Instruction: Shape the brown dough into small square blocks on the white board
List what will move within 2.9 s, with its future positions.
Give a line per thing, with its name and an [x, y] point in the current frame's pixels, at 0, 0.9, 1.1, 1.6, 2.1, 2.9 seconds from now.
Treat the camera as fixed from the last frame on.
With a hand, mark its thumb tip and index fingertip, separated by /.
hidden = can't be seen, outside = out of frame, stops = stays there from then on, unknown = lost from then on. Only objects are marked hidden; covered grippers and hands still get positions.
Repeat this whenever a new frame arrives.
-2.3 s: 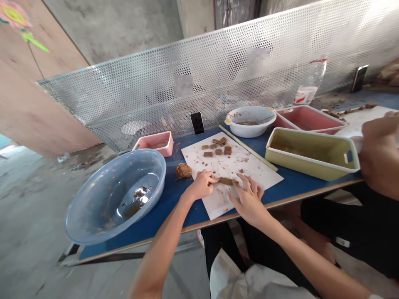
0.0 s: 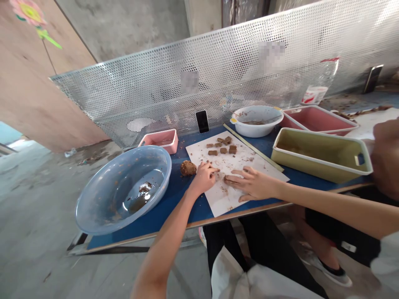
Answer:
left hand: [211, 175]/[220, 172] [210, 175]/[219, 172] [210, 175]/[219, 172] [210, 175]/[219, 171] [214, 182]/[223, 182] [214, 183]/[225, 182]
right hand: [238, 198]/[226, 186] [230, 186]/[223, 180] [228, 182]/[223, 179] [229, 179]/[225, 176] [235, 191]/[235, 181] [234, 193]/[232, 183]

